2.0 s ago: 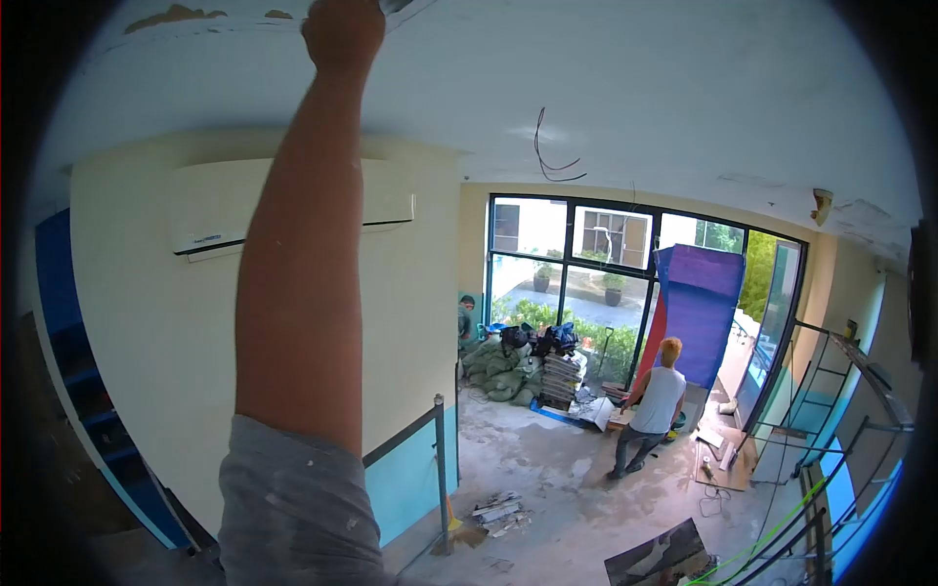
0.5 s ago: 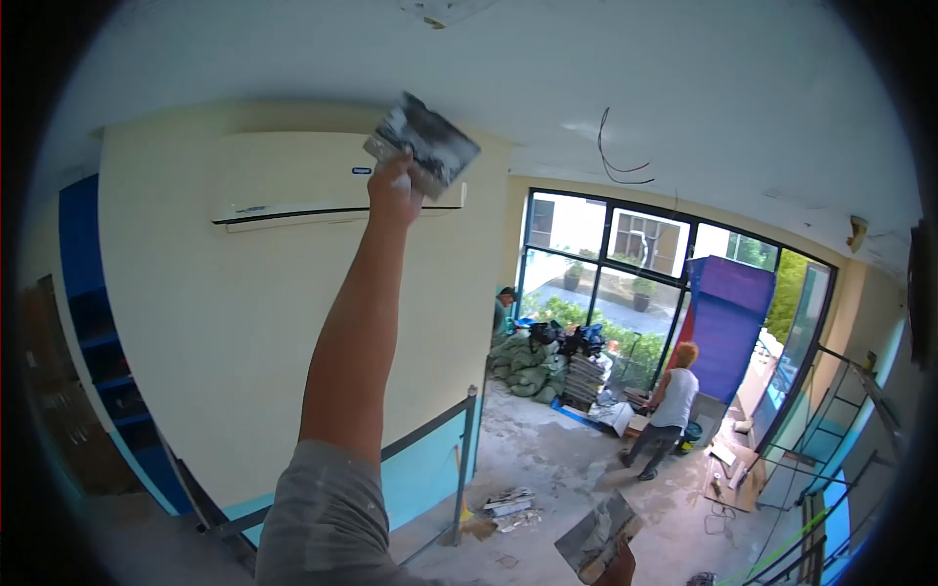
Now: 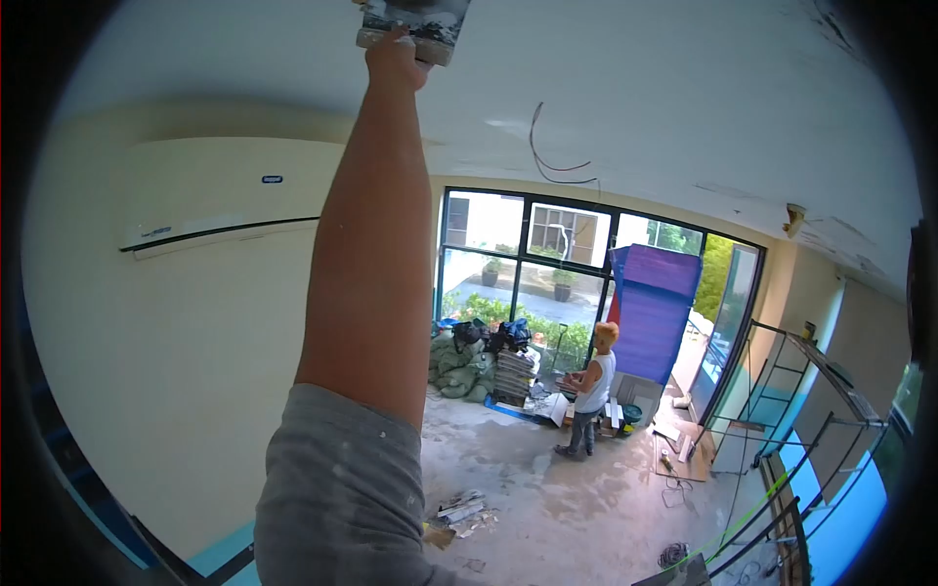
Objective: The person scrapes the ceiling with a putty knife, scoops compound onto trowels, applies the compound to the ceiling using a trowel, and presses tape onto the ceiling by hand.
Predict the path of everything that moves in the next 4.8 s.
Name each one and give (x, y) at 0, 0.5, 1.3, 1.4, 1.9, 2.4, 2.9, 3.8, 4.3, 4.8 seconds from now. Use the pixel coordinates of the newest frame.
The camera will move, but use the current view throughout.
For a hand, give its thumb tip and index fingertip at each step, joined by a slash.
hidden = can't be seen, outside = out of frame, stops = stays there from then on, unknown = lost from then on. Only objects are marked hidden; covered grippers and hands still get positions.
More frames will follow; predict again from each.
small metal putty knife: (373, 82) (399, 41) (293, 11) (267, 18) (395, 10) (491, 516) (468, 536) (562, 533) (536, 213) outside
wide trowel with wooden grip: (625, 565) (670, 578) (638, 572) (630, 572) (595, 564) (535, 536) (570, 525) (608, 505) (592, 519) (610, 531)

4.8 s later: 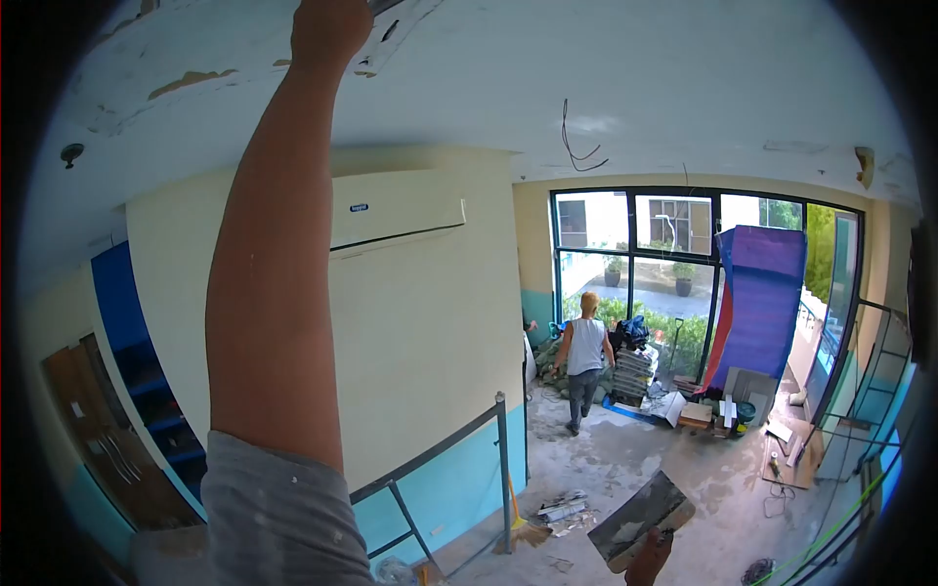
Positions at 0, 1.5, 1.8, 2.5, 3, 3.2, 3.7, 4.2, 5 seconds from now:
small metal putty knife: (381, 6) (284, 25) (395, 179) (505, 540) (498, 525) (514, 525) (549, 547) (500, 505) (436, 460)
wide trowel with wooden grip: (640, 522) (638, 530) (618, 523) (556, 546) (591, 515) (605, 506) (621, 500) (570, 534) (513, 468)
left hand: outside (285, 36)/(250, 42) (372, 182)/(357, 179) (510, 526)/(500, 528) (482, 522)/(472, 511) (490, 541)/(498, 532) (536, 576)/(547, 569) (485, 501)/(482, 486) (432, 478)/(424, 465)
right hand: (648, 531)/(659, 523) (648, 543)/(656, 535) (627, 539)/(640, 522) (583, 539)/(567, 537) (616, 519)/(606, 509) (633, 507)/(624, 499) (627, 518)/(630, 503) (595, 520)/(578, 525) (539, 457)/(528, 456)

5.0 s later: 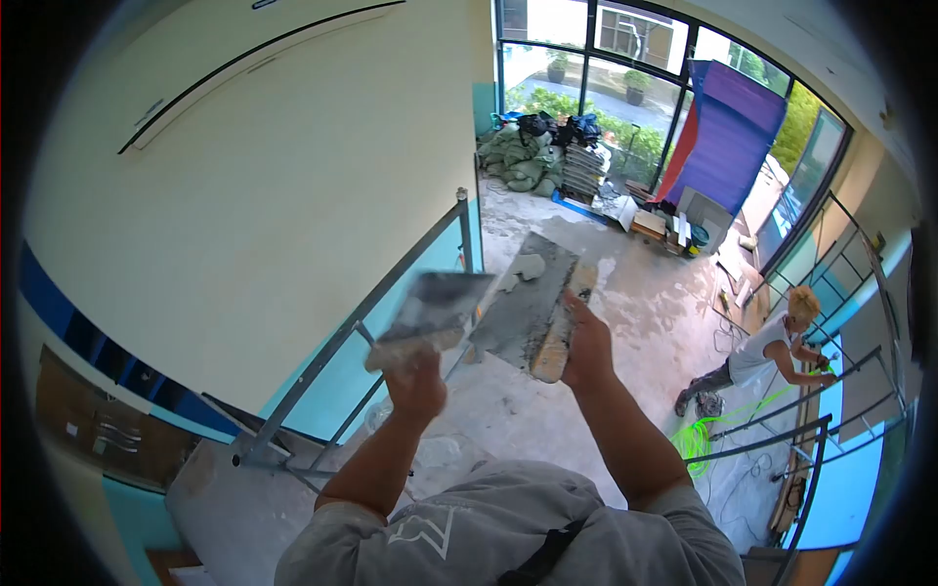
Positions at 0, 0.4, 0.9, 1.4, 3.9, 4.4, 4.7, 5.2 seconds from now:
small metal putty knife: (431, 315) (432, 316) (424, 238) outside hidden hidden hidden (508, 103)
wide trowel with wooden grip: (535, 306) (561, 281) (487, 269) (498, 314) hidden hidden hidden (621, 367)
left hand: (432, 345)/(416, 326) (423, 346)/(424, 334) (411, 283)/(419, 268) outside unknown
right hand: (573, 292)/(551, 288) (596, 276)/(583, 267) (492, 272)/(508, 260) (514, 305)/(517, 296) unknown

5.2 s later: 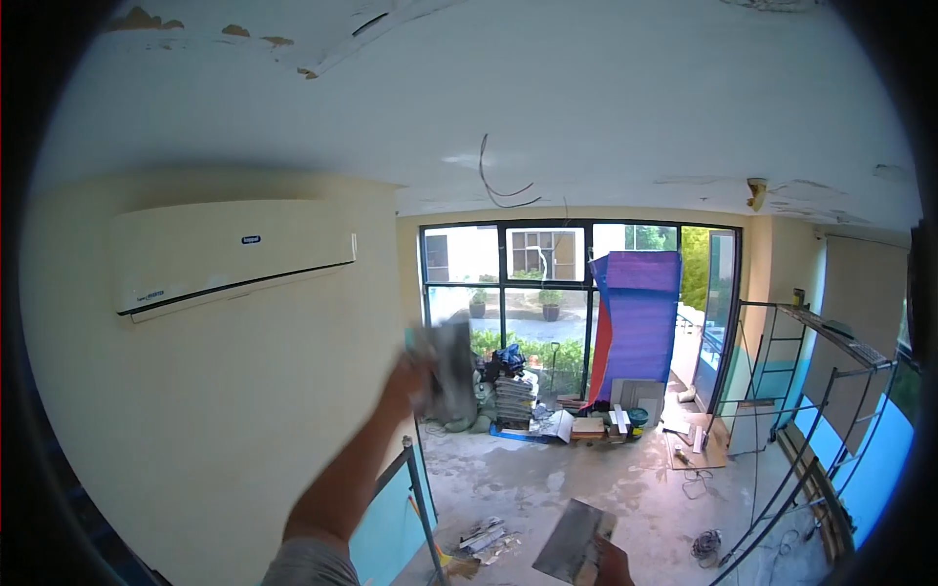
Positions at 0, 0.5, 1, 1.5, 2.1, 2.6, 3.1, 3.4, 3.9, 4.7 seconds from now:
small metal putty knife: (441, 371) (564, 539) (580, 581) (588, 567) (581, 536) (545, 484) (627, 52) outside outside (504, 422)
wide trowel with wooden grip: (575, 542) (601, 548) (656, 535) (624, 565) (660, 465) (621, 506) (632, 525) (664, 530) (677, 542) (618, 552)
left hand: (425, 366)/(420, 361) (572, 532)/(545, 530) (587, 567)/(558, 564) (593, 552)/(570, 559) (563, 558)/(562, 546) (539, 528)/(545, 516) (599, 72)/(570, 28) outside outside (493, 423)/(469, 416)
right hand: (598, 543)/(589, 539) (620, 542)/(610, 542) (678, 526)/(660, 526) (645, 548)/(626, 554) (683, 464)/(672, 452) (630, 517)/(629, 495) (641, 529)/(641, 516) (674, 532)/(673, 524) (687, 540)/(690, 529) (641, 544)/(627, 544)

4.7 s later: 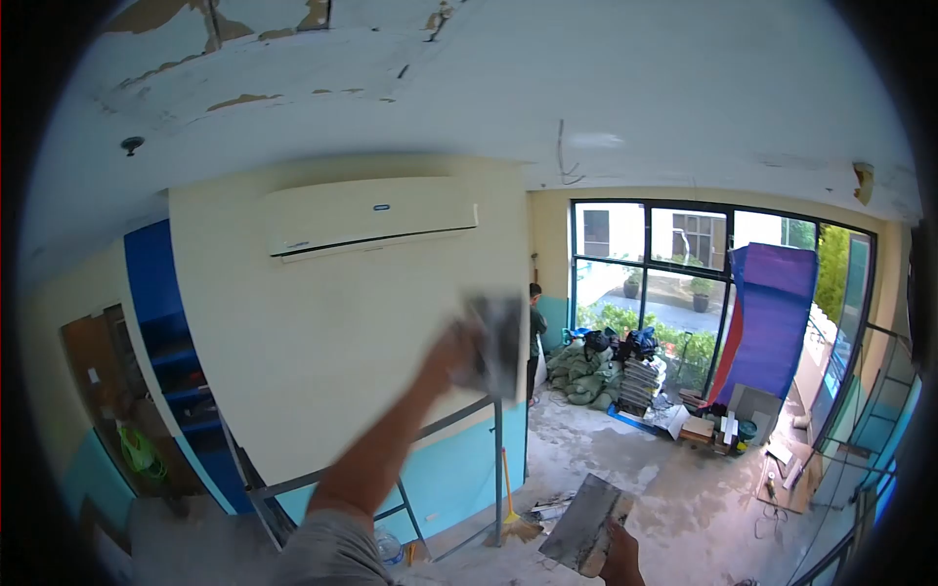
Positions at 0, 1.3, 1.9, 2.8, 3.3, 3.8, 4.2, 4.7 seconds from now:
small metal putty knife: (491, 344) (443, 491) (423, 456) (393, 109) (423, 35) (378, 33) (423, 149) (537, 518)
wide trowel with wooden grip: (586, 524) (493, 458) (518, 425) (546, 491) (572, 506) (599, 524) (608, 532) (592, 539)
left hand: (476, 339)/(469, 334) (427, 515)/(429, 500) (413, 483)/(419, 470) (376, 119)/(355, 109) (395, 19)/(382, 8) (349, 23)/(334, 22) (398, 127)/(392, 126) (541, 504)/(529, 495)
right hand: (608, 527)/(601, 523) (498, 459)/(483, 456) (522, 423)/(535, 414) (547, 493)/(558, 488) (575, 507)/(594, 503) (605, 525)/(622, 522) (627, 530)/(625, 528) (618, 530)/(603, 531)

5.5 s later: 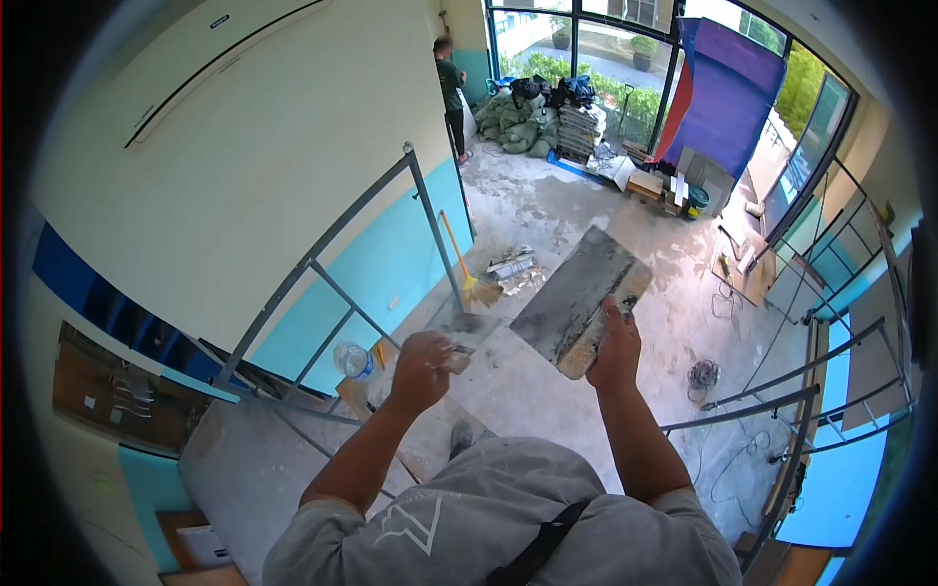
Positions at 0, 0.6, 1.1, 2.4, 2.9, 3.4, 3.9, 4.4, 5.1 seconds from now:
small metal putty knife: (466, 340) outside hidden (382, 537) (370, 530) (374, 436) (465, 363) (517, 382) (511, 401)
wide trowel with wooden grip: (582, 302) (505, 297) (522, 291) (480, 428) (443, 425) (443, 425) hidden hidden hidden
left hand: (449, 360)/(455, 344) (149, 16)/(136, 16) unknown
right hand: (614, 297)/(604, 290) (499, 320)/(513, 308) (517, 310)/(534, 292) (453, 415)/(456, 417) (506, 432)/(516, 431) (587, 490)/(590, 499) outside outside outside

